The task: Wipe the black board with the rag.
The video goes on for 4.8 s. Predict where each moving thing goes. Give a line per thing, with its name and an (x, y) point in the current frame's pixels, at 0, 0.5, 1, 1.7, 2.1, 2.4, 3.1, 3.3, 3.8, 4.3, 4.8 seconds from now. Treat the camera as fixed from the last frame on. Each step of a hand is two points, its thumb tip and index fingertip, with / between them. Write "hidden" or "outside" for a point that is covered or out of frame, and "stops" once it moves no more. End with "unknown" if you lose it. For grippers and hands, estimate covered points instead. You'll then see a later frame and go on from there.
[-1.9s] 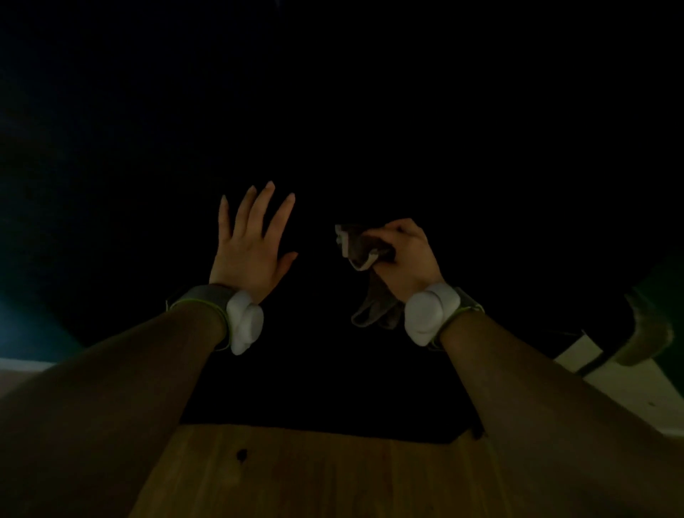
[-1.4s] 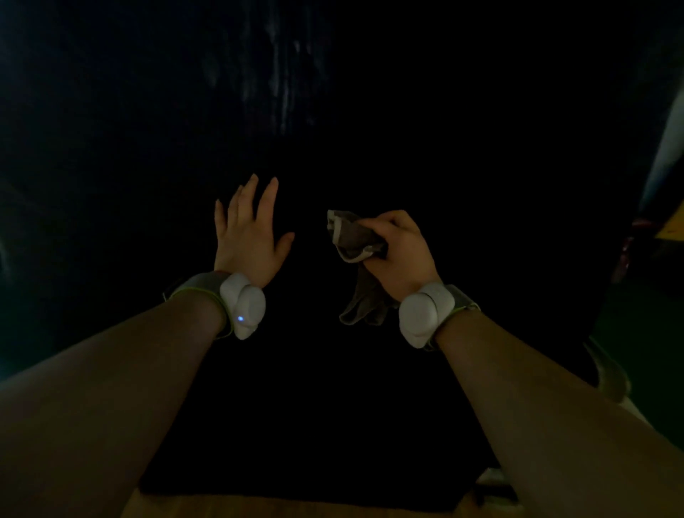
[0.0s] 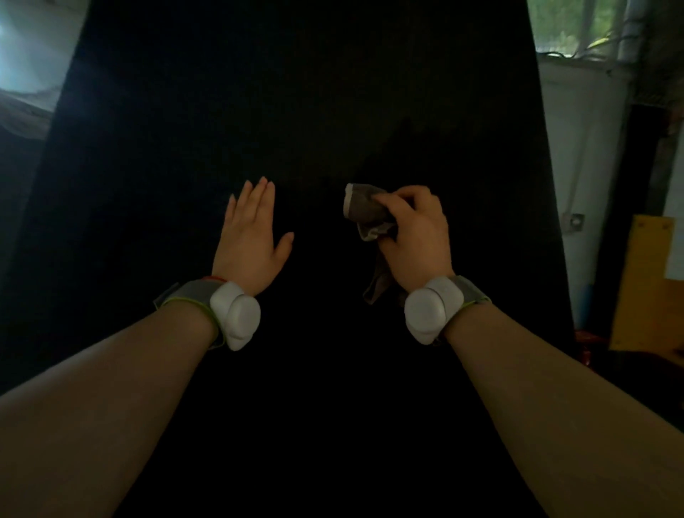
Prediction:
gray-brown rag: (374, 219) (382, 145) (375, 125) (350, 219) (346, 248) (348, 154) (334, 277) (326, 218) (326, 250) (486, 177) (488, 173)
left hand: (289, 229)/(269, 178) (288, 184)/(270, 128) (279, 178)/(267, 128) (289, 202)/(270, 142) (290, 201)/(270, 140) (289, 205)/(272, 145) (278, 227)/(269, 176) (278, 228)/(270, 176) (277, 223)/(268, 176) (296, 194)/(279, 148) (293, 198)/(281, 151)
right hand: (383, 226)/(375, 191) (387, 145)/(375, 119) (375, 134)/(369, 108) (340, 228)/(330, 221) (344, 249)/(330, 238) (339, 164)/(331, 137) (325, 280)/(311, 275) (325, 217)/(313, 198) (329, 248)/(314, 237) (490, 187)/(501, 163) (476, 178)/(480, 160)

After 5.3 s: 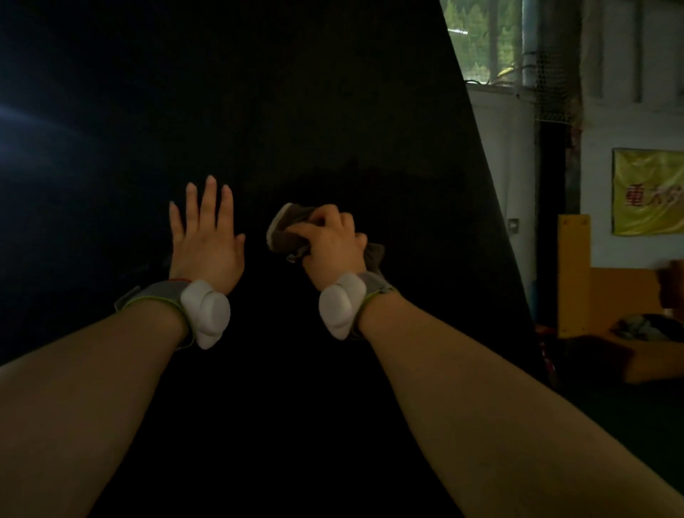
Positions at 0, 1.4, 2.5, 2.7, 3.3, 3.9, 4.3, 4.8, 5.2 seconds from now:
gray-brown rag: (305, 237) (279, 292) (296, 350) (296, 372) (270, 327) (282, 414) (288, 473) (278, 424) outside
left hand: (238, 238)/(223, 189) (219, 294)/(223, 244) (215, 360)/(204, 299) (216, 370)/(203, 310) (212, 425)/(202, 355) (214, 437)/(199, 380) (222, 466)/(201, 395) (223, 479)/(199, 415) (227, 508)/(200, 444)
right hand: (309, 243)/(289, 224) (273, 301)/(258, 286) (260, 366)/(250, 367) (263, 390)/(249, 390) (256, 338)/(241, 321) (251, 430)/(241, 426) (259, 471)/(241, 466) (256, 434)/(248, 421) outside

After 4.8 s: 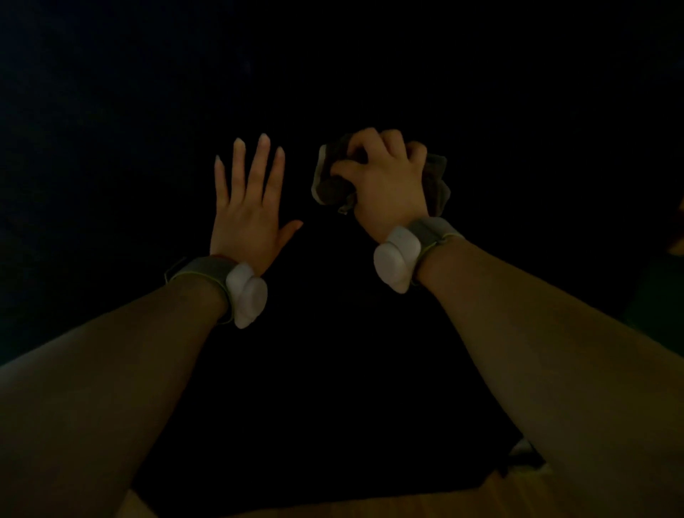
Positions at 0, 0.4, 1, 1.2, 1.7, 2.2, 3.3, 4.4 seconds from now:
gray-brown rag: (363, 176) (371, 275) (370, 234) (369, 265) (370, 316) (374, 260) (367, 303) (358, 379)
left hand: (305, 219)/(278, 151) (306, 247)/(279, 185) (307, 249)/(279, 193) (313, 276)/(284, 223) (310, 282)/(282, 229) (314, 280)/(285, 228) (311, 312)/(285, 258) (314, 311)/(282, 259)
right hand: (340, 181)/(329, 169) (341, 278)/(329, 266) (348, 235)/(340, 224) (344, 267)/(337, 256) (347, 321)/(339, 313) (356, 263)/(350, 248) (360, 303)/(352, 288) (340, 387)/(329, 373)

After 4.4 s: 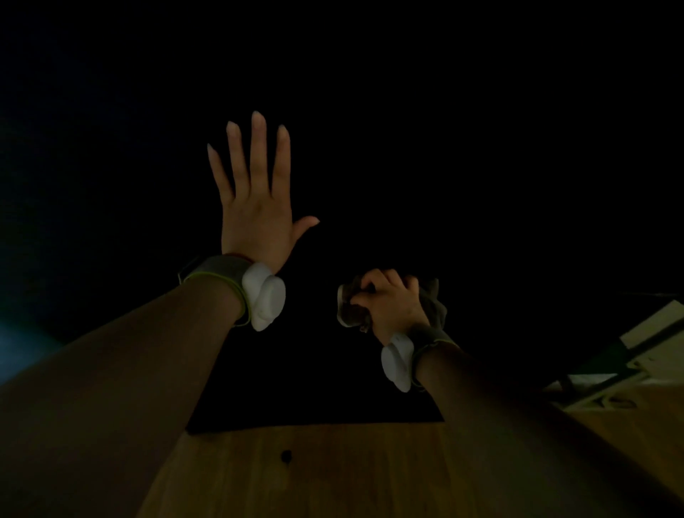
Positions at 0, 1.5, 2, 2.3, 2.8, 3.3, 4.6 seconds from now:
gray-brown rag: (379, 303) outside outside hidden hidden hidden hidden
left hand: (323, 212)/(275, 128) outside unknown
right hand: (357, 311)/(344, 295) outside unknown

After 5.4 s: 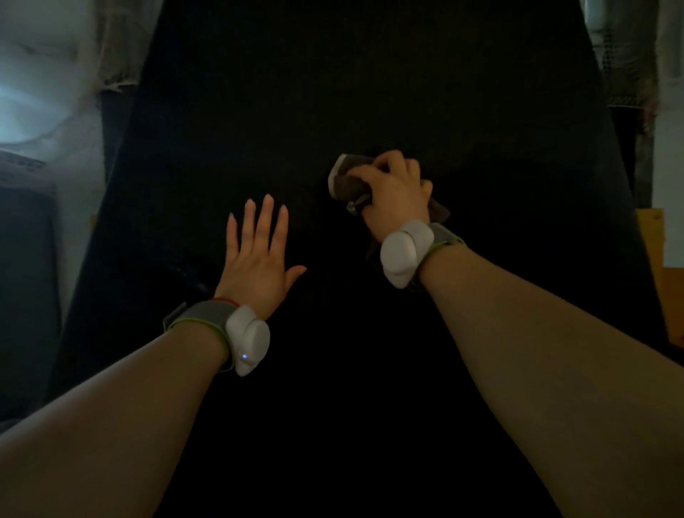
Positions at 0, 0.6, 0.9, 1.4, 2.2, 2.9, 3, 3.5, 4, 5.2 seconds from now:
gray-brown rag: (370, 190) (375, 317) (357, 231) (363, 332) (365, 347) (364, 323) (367, 347) (373, 427) (364, 376) (368, 472)
left hand: (300, 267)/(280, 206) (301, 302)/(279, 239) (308, 300)/(279, 238) (290, 316)/(277, 255) (285, 357)/(272, 297) (296, 387)/(272, 315) (296, 387)/(273, 315) (292, 424)/(274, 346) (293, 423)/(274, 346) (301, 515)/(272, 439)
right hand: (362, 198)/(343, 178) (353, 322)/(330, 327) (351, 245)/(332, 218) (334, 340)/(317, 339) (333, 349)/(320, 344) (340, 331)/(328, 316) (337, 355)/(328, 346) (342, 425)/(325, 420) (340, 386)/(330, 377) (341, 485)/(332, 474)

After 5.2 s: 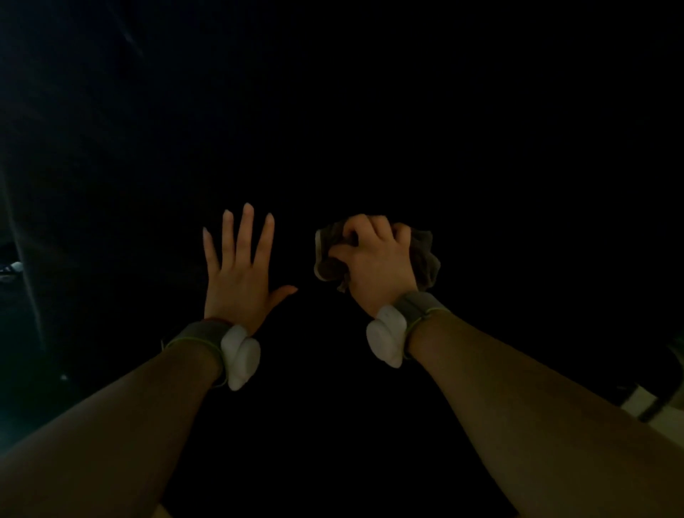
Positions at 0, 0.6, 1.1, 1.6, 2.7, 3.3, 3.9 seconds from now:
gray-brown rag: (366, 253) (368, 232) (362, 296) (356, 255) (352, 314) (351, 369) (344, 379)
left hand: (299, 283)/(267, 215) (290, 289)/(266, 215) (298, 320)/(269, 266) (298, 320)/(269, 263) (295, 342)/(272, 293) (293, 362)/(276, 313) (293, 361)/(275, 314)
right hand: (337, 261)/(329, 252) (345, 230)/(337, 217) (341, 306)/(332, 292) (338, 257)/(336, 247) (335, 313)/(329, 300) (333, 377)/(326, 366) (324, 374)/(318, 367)

